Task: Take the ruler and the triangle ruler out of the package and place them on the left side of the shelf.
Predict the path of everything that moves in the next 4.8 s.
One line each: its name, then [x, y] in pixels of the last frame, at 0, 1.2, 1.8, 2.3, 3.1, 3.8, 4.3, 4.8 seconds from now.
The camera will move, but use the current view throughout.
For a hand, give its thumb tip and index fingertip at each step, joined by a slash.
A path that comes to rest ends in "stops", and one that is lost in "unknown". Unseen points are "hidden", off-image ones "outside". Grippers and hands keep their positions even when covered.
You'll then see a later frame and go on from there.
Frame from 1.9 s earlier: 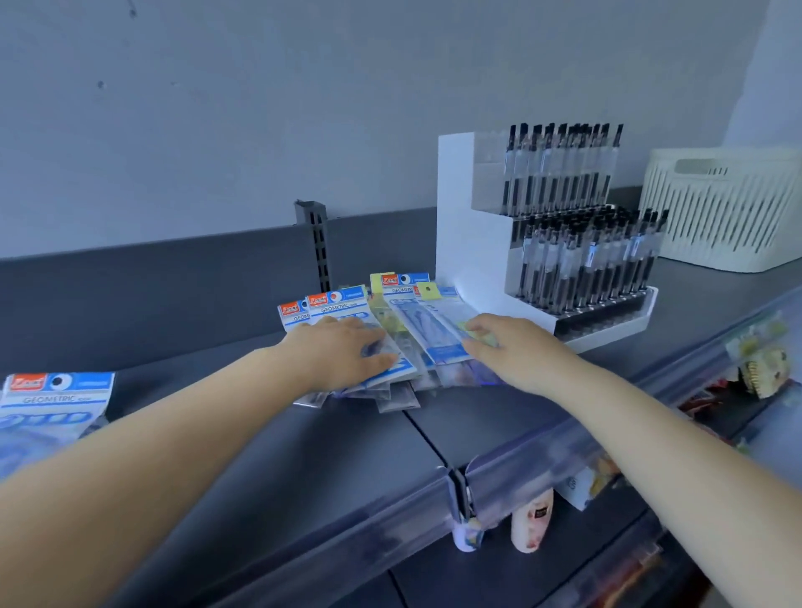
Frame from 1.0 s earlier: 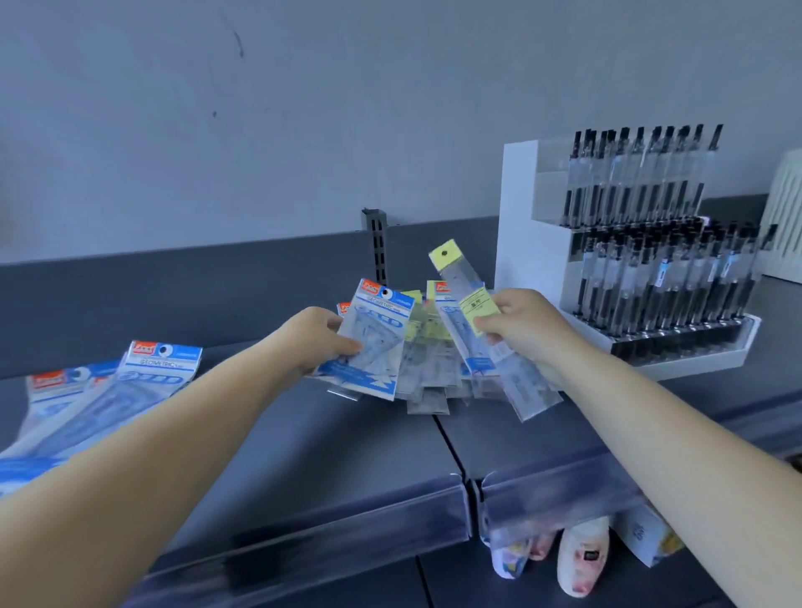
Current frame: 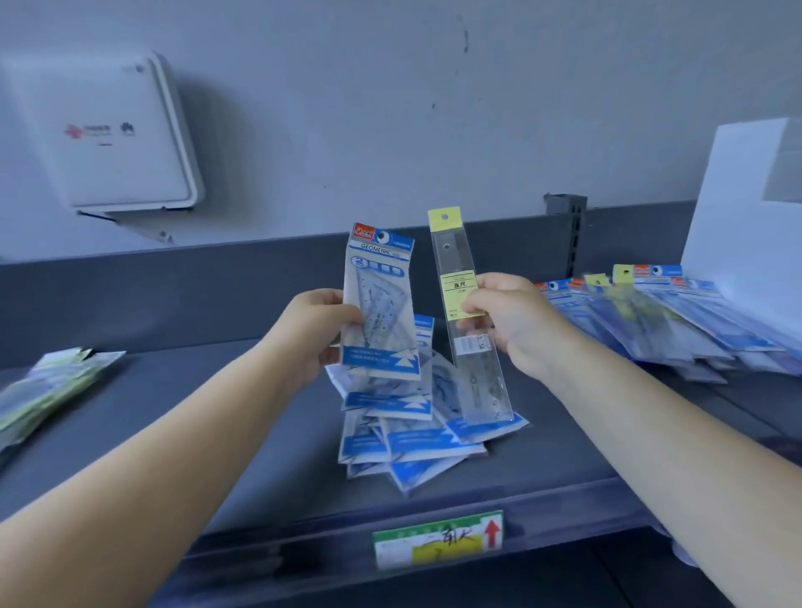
triangle ruler pack with blue card: [380, 302] [388, 348] stops
straight ruler with yellow label: [467, 316] [139, 428] outside outside stops
left hand: [360, 319]/[369, 312] [5, 425]/[21, 366] outside outside [420, 396]/[426, 321] [651, 355]/[635, 310] [684, 331]/[667, 302] [738, 332]/[705, 324]
right hand: [463, 306]/[453, 299] [113, 422]/[117, 387] outside/[11, 346] [37, 387]/[62, 366] [466, 426]/[479, 343] [725, 382]/[724, 328] [752, 341]/[753, 313] [760, 335]/[745, 323]

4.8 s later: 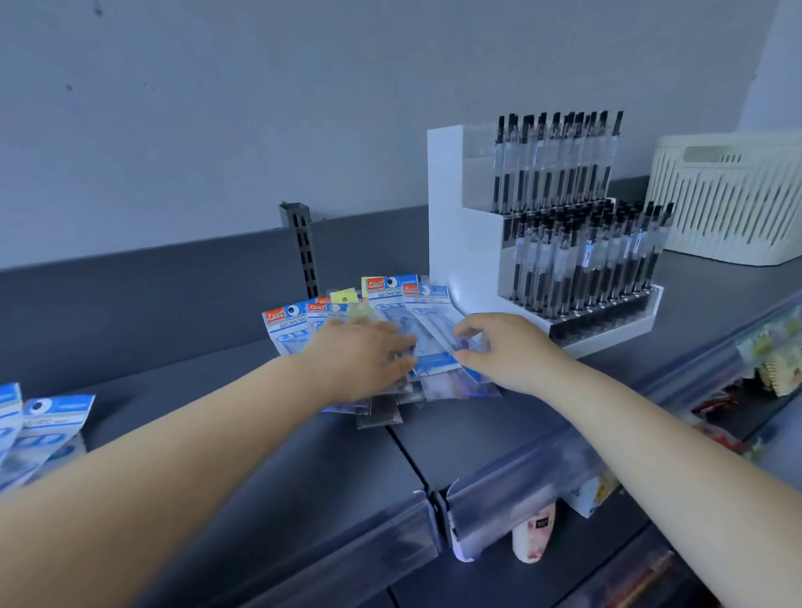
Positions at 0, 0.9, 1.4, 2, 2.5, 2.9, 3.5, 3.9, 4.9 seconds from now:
triangle ruler pack with blue card: [435, 328] [427, 342] [394, 334] [358, 298] [102, 308] outside outside stops
clear straight ruler in sleeve: hidden [460, 317] [448, 299] [436, 289] [194, 324] [1, 387] outside outside hidden
left hand: [424, 355]/[419, 341] [429, 345]/[385, 344] [376, 326]/[353, 353] [335, 308]/[333, 299] [50, 376]/[71, 337] outside outside outside unknown
right hand: [455, 349]/[450, 334] [439, 355]/[448, 317] [460, 318]/[452, 301] [453, 304]/[441, 290] [183, 364]/[166, 331] outside outside outside unknown

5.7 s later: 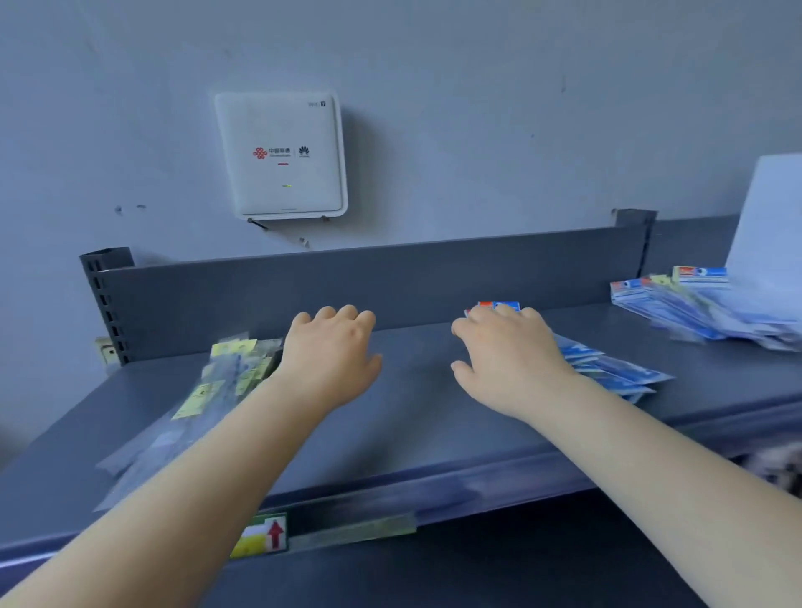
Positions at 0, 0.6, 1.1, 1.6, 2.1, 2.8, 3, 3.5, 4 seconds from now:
triangle ruler pack with blue card: [724, 295] [724, 295] [724, 295] [724, 295] [738, 306] [707, 301] [707, 308] [723, 301] [723, 301]
purple-tinted ruler in sleeve: hidden hidden hidden hidden [798, 299] outside outside [776, 279] [573, 321]
purple-tinted ruler in sleeve: hidden hidden hidden outside outside outside outside outside [617, 313]
left hand: [384, 339]/[370, 314] [695, 348]/[665, 317] [780, 318]/[758, 296] [772, 306]/[743, 295] [781, 319]/[761, 316] [759, 319]/[716, 303] [754, 316]/[710, 300] [760, 306]/[769, 291] [580, 369]/[570, 333]
right hand: [447, 346]/[453, 328] [773, 370]/[757, 338] outside outside outside outside outside [797, 305]/[795, 278] [611, 351]/[621, 323]

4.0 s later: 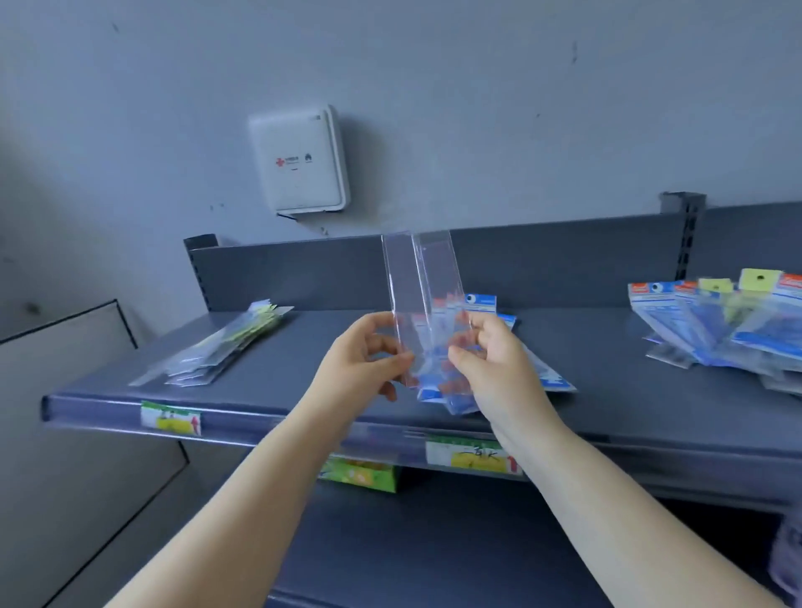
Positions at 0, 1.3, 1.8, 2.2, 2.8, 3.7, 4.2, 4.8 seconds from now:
purple-tinted ruler in sleeve: [406, 311] [178, 312] [169, 344] [169, 344] hidden hidden hidden hidden
purple-tinted ruler in sleeve: [444, 308] [242, 307] [231, 294] [222, 338] stops
left hand: [409, 356]/[409, 323] [174, 342]/[172, 320] [182, 332]/[189, 319] [194, 332]/[206, 318] [354, 335]/[360, 303] [766, 360]/[753, 306] outside/[792, 331] [791, 346]/[745, 321]
right hand: [450, 345]/[447, 318] [219, 332]/[218, 308] [197, 304]/[226, 279] [226, 315]/[241, 293] [380, 345]/[391, 311] [796, 409]/outside outside outside

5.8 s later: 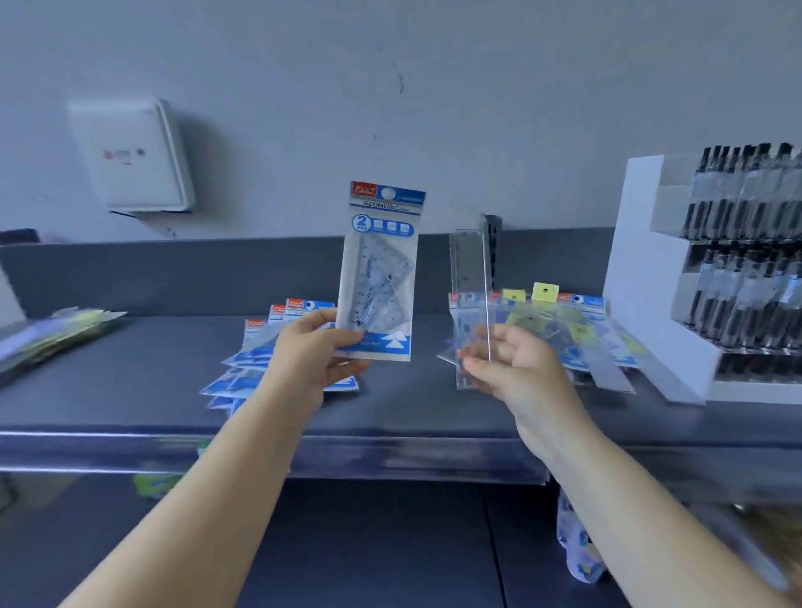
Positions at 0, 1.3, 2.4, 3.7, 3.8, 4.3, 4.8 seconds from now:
triangle ruler pack with blue card: [380, 272] [250, 341] stops
clear straight ruler in sleeve: [470, 308] [141, 292] outside hidden hidden hidden hidden
left hand: [362, 334]/[358, 320] [112, 333]/[114, 308] outside [261, 341]/[275, 306] [302, 353]/[314, 317] [465, 359]/[466, 331] [500, 344]/[490, 329]
right hand: [464, 359]/[465, 332] [125, 326]/[146, 291] outside/[28, 287] [266, 369]/[299, 335] [311, 384]/[347, 348] [492, 397]/[521, 359] [555, 351]/[559, 338]

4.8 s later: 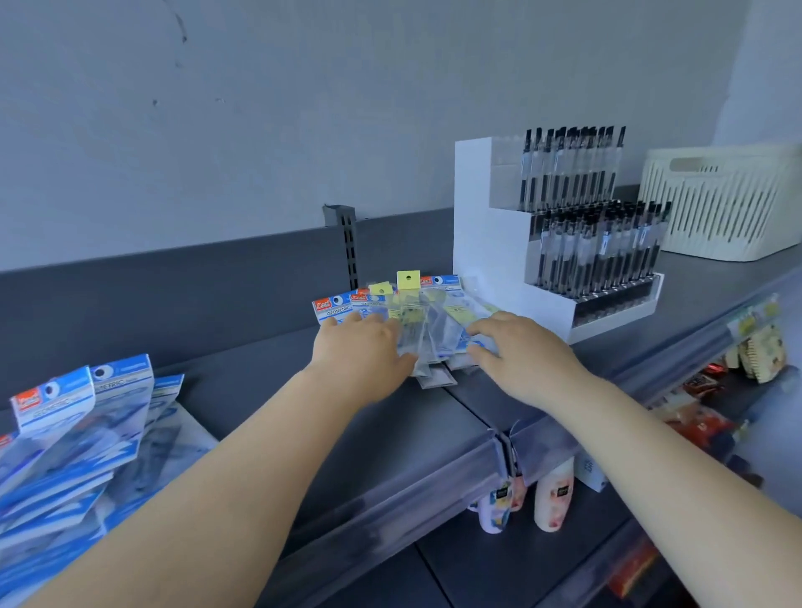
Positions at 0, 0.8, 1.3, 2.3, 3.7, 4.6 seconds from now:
clear straight ruler in sleeve: [403, 323] [403, 330] [314, 340] hidden hidden hidden
straight ruler with yellow label: [466, 318] [484, 295] [413, 306] hidden hidden hidden
left hand: [413, 345]/[391, 332] [391, 359]/[381, 361] [271, 371]/[294, 381] unknown
right hand: [469, 338]/[462, 323] [502, 319]/[490, 298] [432, 352]/[413, 314] unknown

